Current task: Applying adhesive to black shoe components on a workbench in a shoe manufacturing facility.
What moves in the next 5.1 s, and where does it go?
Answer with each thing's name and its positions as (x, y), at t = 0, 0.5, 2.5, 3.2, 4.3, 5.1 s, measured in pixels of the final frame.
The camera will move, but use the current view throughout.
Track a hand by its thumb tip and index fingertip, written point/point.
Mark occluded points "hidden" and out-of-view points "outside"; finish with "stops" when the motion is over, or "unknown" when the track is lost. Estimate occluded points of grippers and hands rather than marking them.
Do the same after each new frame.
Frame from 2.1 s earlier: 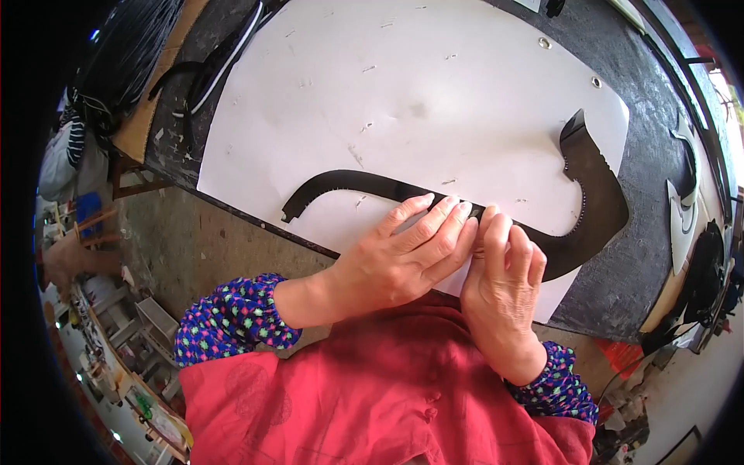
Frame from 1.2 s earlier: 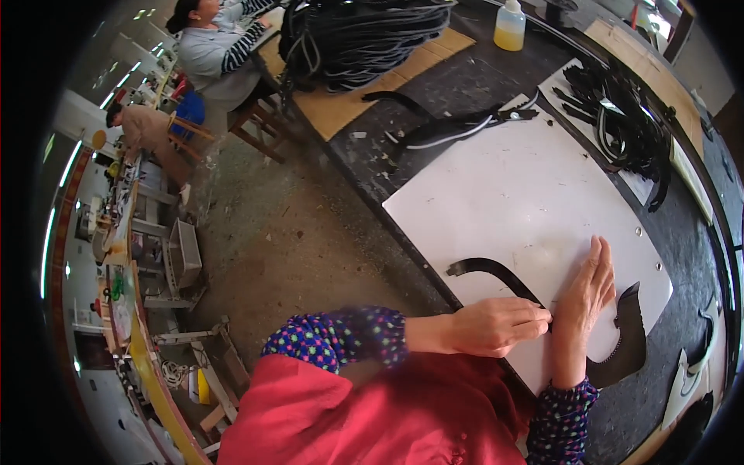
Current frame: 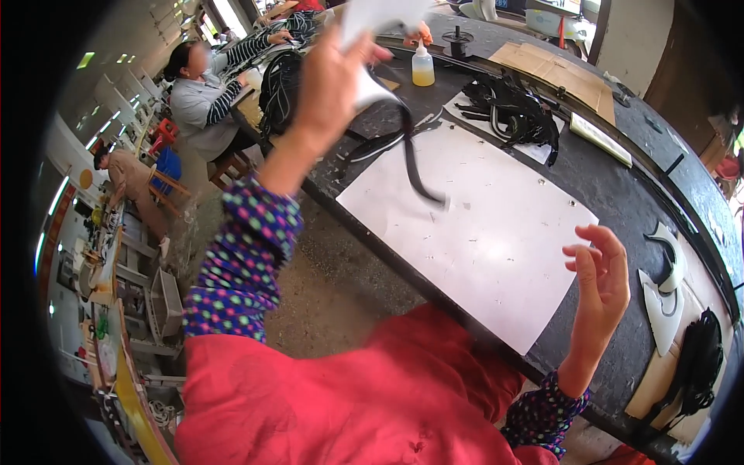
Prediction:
joined black curved shoe upper: (370, 84) (330, 56) hidden hidden hidden hidden
wide black shoe panel with white backing: (672, 250) (672, 250) (671, 171) (547, 215) (565, 246) (565, 256)
curved black shoe strip: hidden hidden (384, 138) (381, 140) (446, 201) (429, 205)
left hand: (371, 34)/(376, 20) (311, 62)/(312, 57) (536, 231)/(538, 229) (370, 146)/(369, 141) (530, 330)/(550, 275) (465, 231)/(481, 217)
right hand: (588, 248)/(599, 223) (643, 322)/(652, 314) (663, 137)/(665, 126) (406, 142)/(402, 131) (535, 138)/(526, 131) (532, 284)/(533, 271)

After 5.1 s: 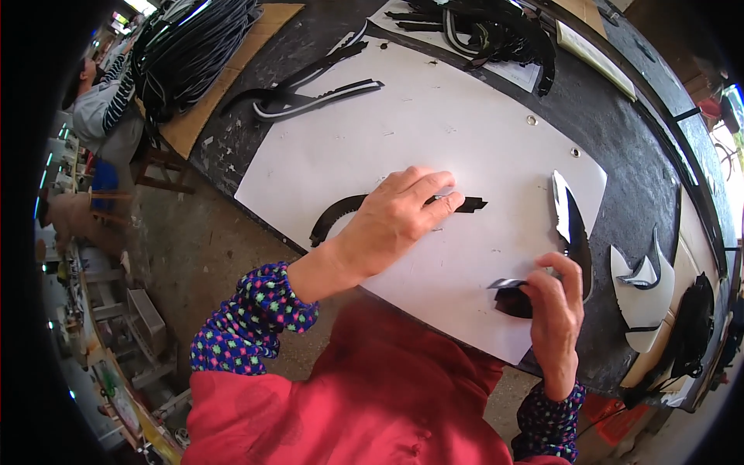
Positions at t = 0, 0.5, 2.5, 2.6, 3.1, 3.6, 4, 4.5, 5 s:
wide black shoe panel with white backing: (578, 250) (571, 223) (569, 235) stops
curved black shoe strip: (372, 203) (390, 218) (410, 222) (410, 222) (417, 221) stops
left hand: (435, 214)/(458, 195) (442, 278)/(457, 270) (466, 281)/(477, 269) (465, 280)/(478, 268) (468, 269)/(478, 259) (475, 277)/(478, 268) (465, 272)/(473, 262) (464, 261)/(471, 255) (471, 271)/(476, 264)
right hand: (532, 288)/(536, 275) (518, 283)/(525, 287) (501, 284)/(508, 283) stops

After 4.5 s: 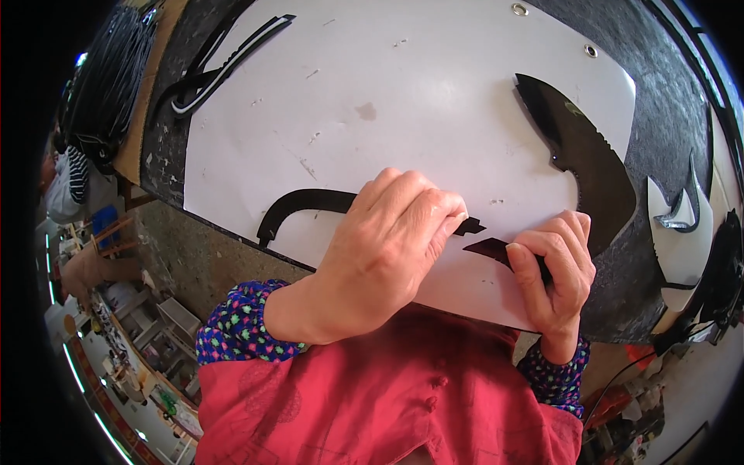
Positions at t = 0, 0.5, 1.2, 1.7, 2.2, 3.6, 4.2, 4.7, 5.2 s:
wide black shoe panel with white backing: (600, 177) (599, 176) (597, 176) (596, 174) (587, 162) (586, 152) (588, 151) (587, 155) (601, 164)
left hand: (450, 223)/(458, 216) (462, 235)/(468, 226) (458, 236)/(464, 225) (460, 238)/(463, 232) (417, 259)/(432, 249) (425, 257)/(435, 252) (429, 260)/(450, 252) (441, 247)/(470, 234) (420, 246)/(462, 228)
right hand: (507, 245)/(518, 243) (506, 246)/(516, 244) (505, 245)/(516, 243) (504, 245)/(516, 243) (507, 240)/(518, 240) (506, 231)/(517, 233) (506, 231)/(516, 233) (505, 234)/(515, 234) (552, 222)/(538, 169)

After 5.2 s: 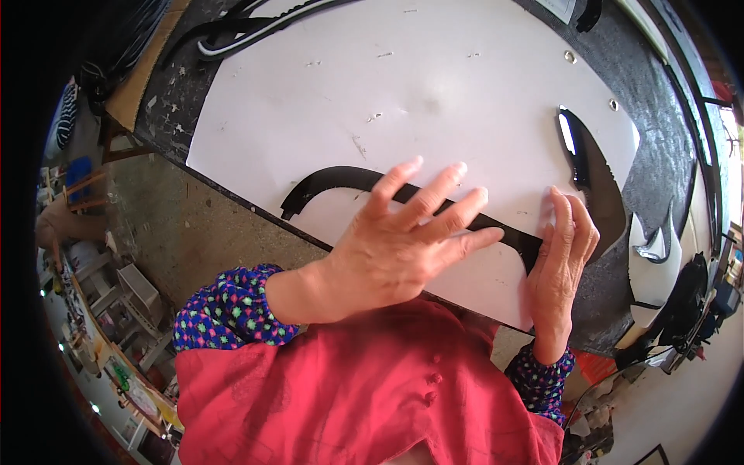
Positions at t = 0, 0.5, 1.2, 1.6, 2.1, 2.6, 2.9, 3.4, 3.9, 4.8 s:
wide black shoe panel with white backing: (604, 195) (614, 216) (623, 232) hidden hidden hidden hidden hidden hidden hidden
curved black shoe strip: (381, 184) (363, 177) (418, 197) hidden hidden hidden hidden hidden hidden hidden
wide black shoe panel with white backing: (653, 277) (653, 277) (653, 277) (653, 277) (643, 267) (666, 262) (654, 274) (587, 283) (581, 292) (546, 302)
curved black shoe strip with white-striped back: (265, 28) (265, 28) (265, 28) (265, 28) (265, 28) (265, 28) (265, 28) (265, 28) (293, 18) (374, 180)
curved black shoe strip: (235, 24) (235, 24) (235, 24) (235, 24) (235, 24) (235, 24) (235, 24) (235, 24) (237, 23) (359, 92)
wide black shoe panel with white backing: hidden hidden hidden hidden (649, 236) (667, 184) (691, 248) (675, 258) stops
left hand: (448, 239)/(488, 229) (393, 233)/(434, 223) (581, 311)/(621, 264) unknown
right hand: (553, 236)/(556, 190) (513, 154)/(519, 96) (642, 234)/(658, 218) (676, 315)/(701, 284) (660, 273)/(676, 268) (667, 277)/(692, 266) (701, 295)/(717, 292) (641, 233)/(629, 201) (586, 244)/(596, 217) (544, 232)/(548, 230)

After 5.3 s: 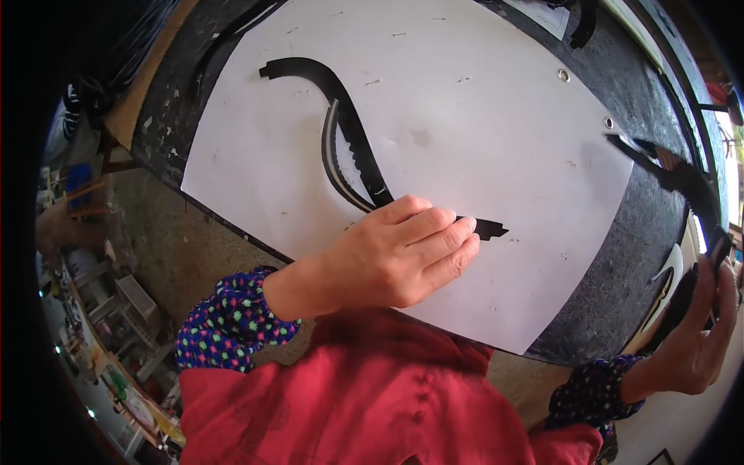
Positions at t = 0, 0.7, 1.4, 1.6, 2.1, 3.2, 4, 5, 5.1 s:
wide black shoe panel with white backing: (695, 195) (587, 193) (592, 188) (592, 186) (593, 188) (591, 188) (590, 185) (609, 247) (592, 230)
curved black shoe strip with white-striped back: (363, 205) (360, 217) (361, 219) (359, 218) (359, 220) (356, 221) (356, 221) (342, 220) (333, 226)
curved black shoe strip: (351, 126) (351, 130) (350, 129) (347, 127) (347, 128) (344, 132) (343, 133) (365, 97) (345, 109)
left hand: (449, 247)/(469, 241) (443, 261)/(462, 254) (443, 259)/(454, 256) (444, 260)/(454, 257) (443, 262)/(452, 257) (442, 263)/(451, 259) (451, 258)/(475, 250) (436, 262)/(463, 238) (431, 260)/(451, 238)
right hand: (697, 268)/(707, 261) (525, 265)/(536, 261) (525, 244)/(534, 237) (518, 260)/(524, 243) (518, 255)/(525, 255) (515, 252)/(520, 251) (512, 251)/(519, 246) (510, 143)/(511, 91) (500, 144)/(498, 100)

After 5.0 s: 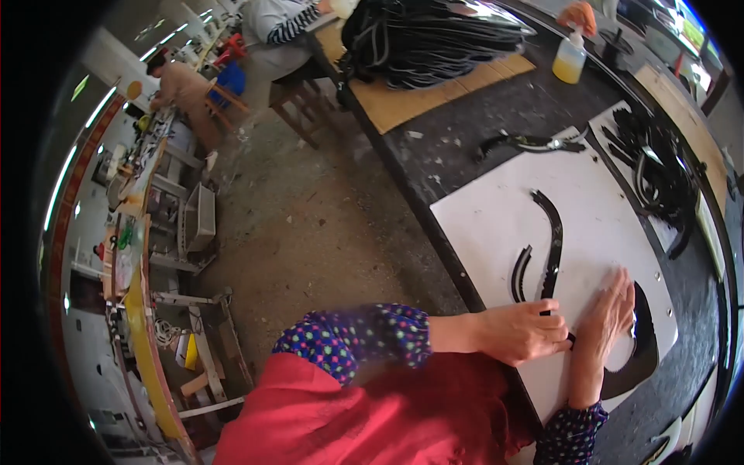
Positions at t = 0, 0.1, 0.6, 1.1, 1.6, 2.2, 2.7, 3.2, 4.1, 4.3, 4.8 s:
wide black shoe panel with white backing: (643, 355) (636, 351) (638, 339) (636, 345) (636, 356) (626, 336) (641, 353) (630, 337) outside (453, 11) hidden
curved black shoe strip with white-striped back: (521, 298) (516, 296) (537, 308) (537, 285) (526, 287) (529, 288) (516, 275) (518, 279) hidden hidden hidden
curved black shoe strip: (557, 238) (545, 238) (532, 225) (519, 230) (495, 176) stops
left hand: (545, 350)/(566, 341) (542, 348)/(559, 339) (533, 305)/(547, 289) (522, 246)/(522, 253) (512, 185)/(530, 178) (553, 355)/(582, 330) (532, 324)/(557, 309) (548, 322)/(562, 304) outside (445, 11)/(446, 0) (510, 206)/(525, 193)
right hand: (609, 297)/(623, 267) (601, 297)/(611, 270) (596, 278)/(611, 258) (575, 339)/(587, 311) (616, 335)/(633, 309) (628, 337)/(649, 320) (575, 278)/(595, 248) (648, 317)/(669, 301) (683, 397)/(692, 383) (667, 434)/(680, 429) (675, 440)/(683, 430)

